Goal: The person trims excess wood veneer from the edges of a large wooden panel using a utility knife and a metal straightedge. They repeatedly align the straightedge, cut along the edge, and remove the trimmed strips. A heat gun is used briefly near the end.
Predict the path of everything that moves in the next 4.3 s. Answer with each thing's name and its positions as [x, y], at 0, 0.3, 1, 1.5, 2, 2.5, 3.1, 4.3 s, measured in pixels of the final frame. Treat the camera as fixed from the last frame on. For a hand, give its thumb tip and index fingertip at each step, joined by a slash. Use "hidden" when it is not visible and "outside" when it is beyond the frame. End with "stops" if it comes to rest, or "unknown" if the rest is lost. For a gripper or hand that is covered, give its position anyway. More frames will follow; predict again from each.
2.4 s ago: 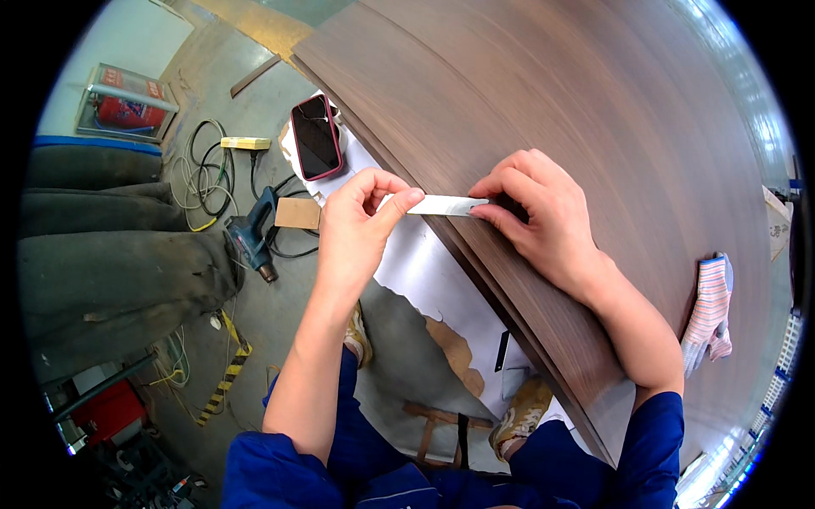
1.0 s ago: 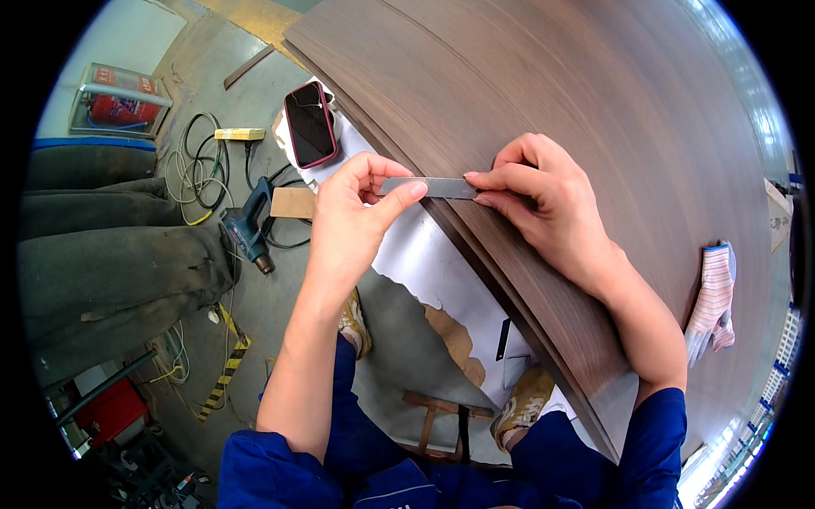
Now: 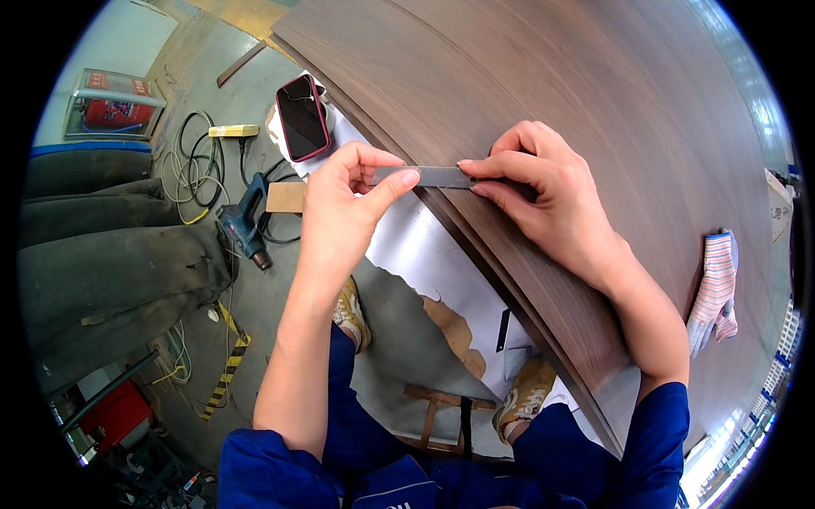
silver snap-off utility knife blade: [424, 177] [428, 180] [433, 186] [435, 188] [438, 193] [445, 202] [440, 199] [453, 212]
right hand: [487, 187]/[477, 173] [487, 188]/[482, 174] [491, 195]/[485, 184] [494, 197]/[491, 187] [496, 203]/[495, 192] [502, 211]/[500, 201] [498, 212]/[498, 202] [510, 227]/[512, 217]

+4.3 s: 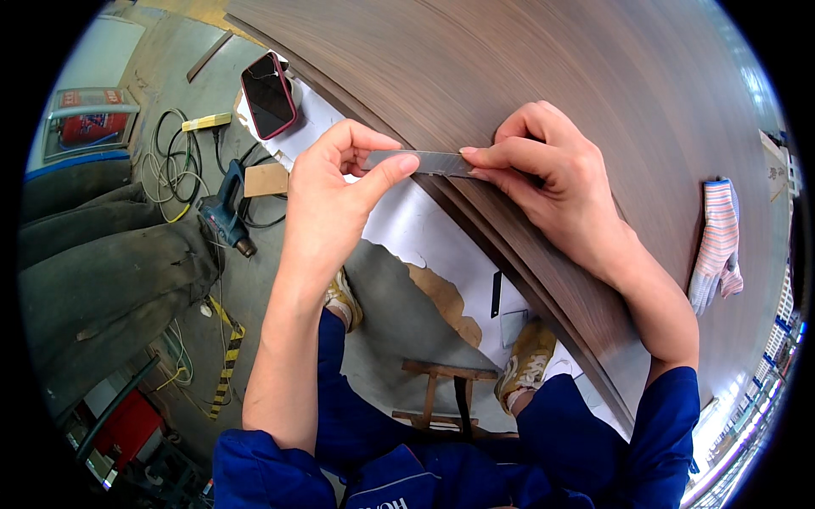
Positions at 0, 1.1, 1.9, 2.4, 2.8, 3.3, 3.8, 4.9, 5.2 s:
silver snap-off utility knife blade: [419, 162] [432, 174] [442, 183] [454, 194] [462, 202] [464, 203] [475, 217] [499, 244] [505, 250]
left hand: [411, 160]/[394, 151] [423, 172]/[405, 162] [433, 179]/[415, 170] [444, 190]/[426, 178] [454, 198]/[436, 187] [461, 203]/[440, 193] [470, 214]/[449, 204] [493, 243]/[473, 233] [498, 247]/[479, 238]
right hand: [484, 172]/[486, 161] [496, 186]/[497, 175] [505, 197]/[504, 183] [515, 210]/[517, 197] [524, 219]/[524, 206] [526, 220]/[524, 207] [535, 232]/[534, 220] [550, 261]/[554, 252] [554, 268]/[557, 257]

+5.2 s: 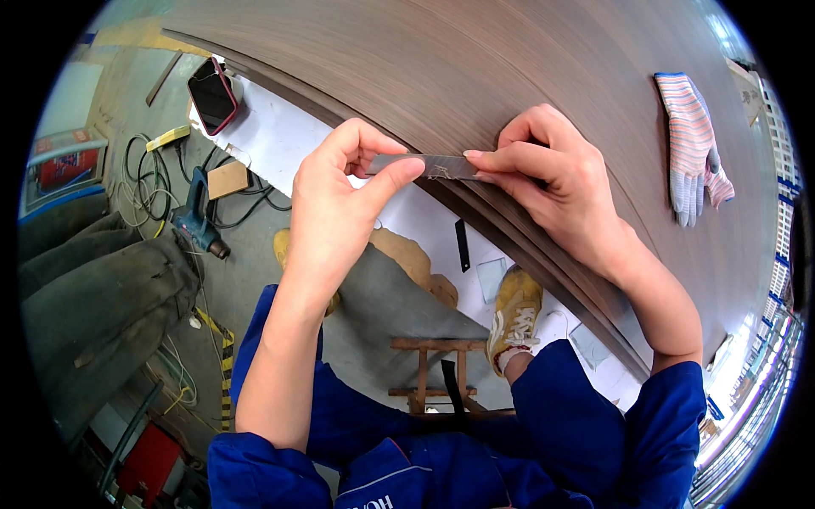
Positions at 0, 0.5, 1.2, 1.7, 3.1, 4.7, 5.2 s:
silver snap-off utility knife blade: [425, 165] [436, 174] [453, 189] [469, 201] [479, 207] hidden [497, 222]
left hand: [418, 165]/[396, 160] [429, 175]/[408, 169] [448, 189]/[424, 183] [463, 201]/[442, 195] [468, 206]/[450, 199] unknown

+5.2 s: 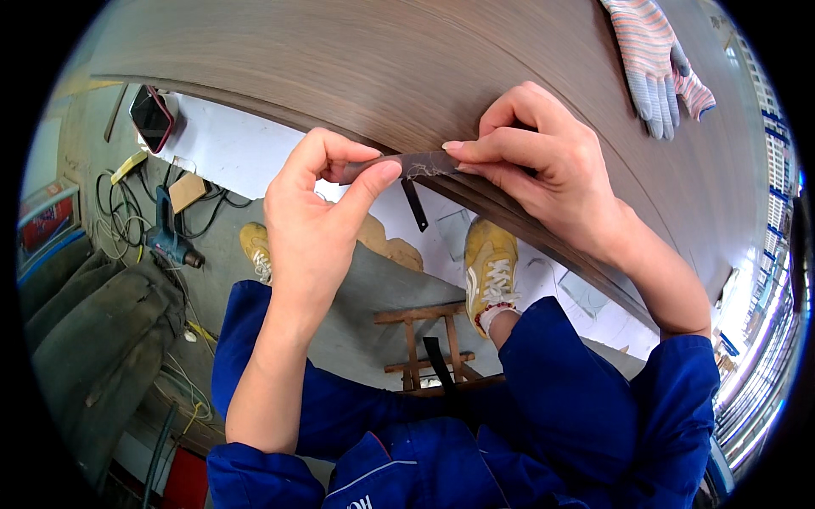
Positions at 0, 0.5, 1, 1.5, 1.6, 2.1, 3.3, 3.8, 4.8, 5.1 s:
silver snap-off utility knife blade: [404, 164] [413, 170] [423, 174] [433, 178] [434, 179] [441, 183] [448, 188] [447, 187] [467, 203] [479, 217]
left hand: [395, 166]/[373, 164] [407, 171]/[385, 171] [414, 175]/[393, 174] [422, 180]/[401, 179] [424, 181]/[403, 181] [433, 185]/[411, 184] [440, 189]/[418, 186] [437, 190]/[416, 187] [458, 204]/[438, 203] [465, 219]/[448, 214]

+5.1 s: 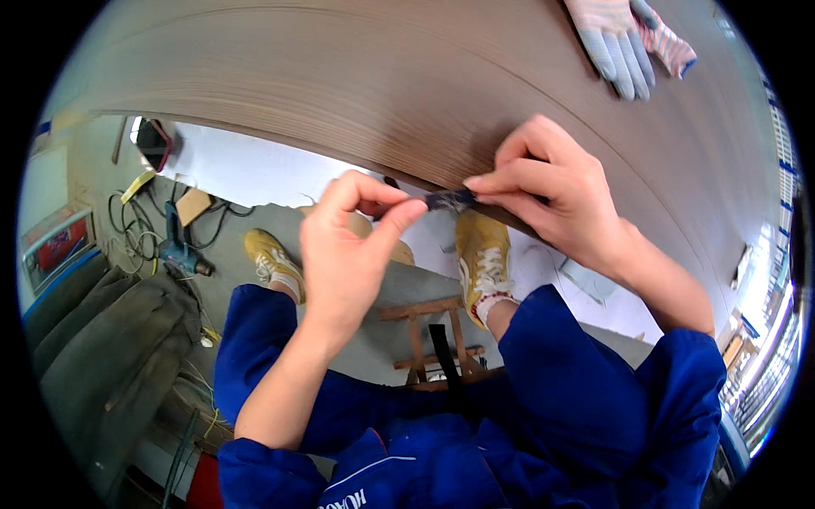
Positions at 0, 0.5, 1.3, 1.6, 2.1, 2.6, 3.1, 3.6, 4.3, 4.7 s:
silver snap-off utility knife blade: [429, 202] [415, 83] [433, 8] outside outside [112, 23] [127, 10] [105, 33] stops
left hand: [418, 206]/[400, 203] [331, 181]/[270, 118] [191, 151]/[179, 101] [229, 146]/[219, 100] [220, 151]/[213, 125] [185, 124]/[157, 95] [141, 133]/[106, 110] [107, 134]/[89, 111] [101, 136]/[89, 108] [100, 138]/[101, 120]
right hand: [491, 198]/[489, 185] [472, 90]/[476, 94] [454, 32]/[454, 36] [505, 11]/[501, 19] outside [119, 43]/[124, 41] [130, 26]/[135, 24] [110, 41]/[113, 39] stops

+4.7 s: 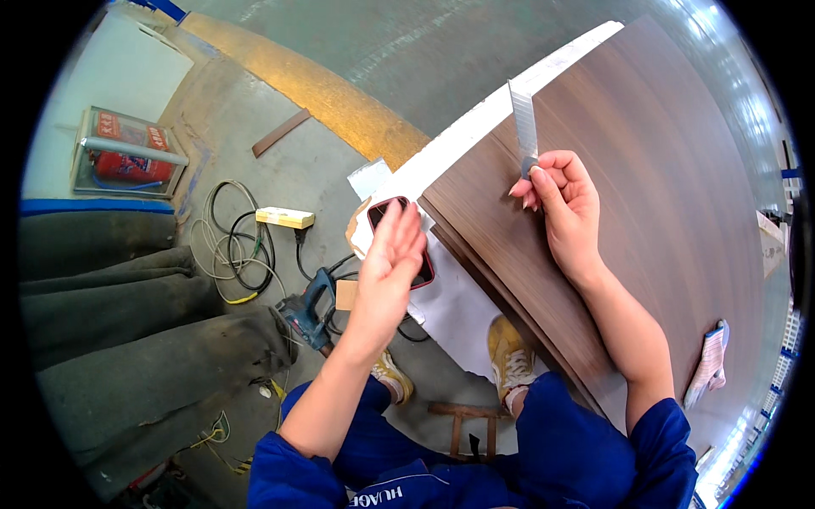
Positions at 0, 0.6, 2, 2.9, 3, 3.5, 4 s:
left hand: [416, 250]/[397, 198] [443, 255]/[405, 195] [461, 259]/[479, 203] [407, 216]/[409, 176] [404, 219]/[407, 179] [397, 240]/[421, 201] [389, 232]/[387, 181]

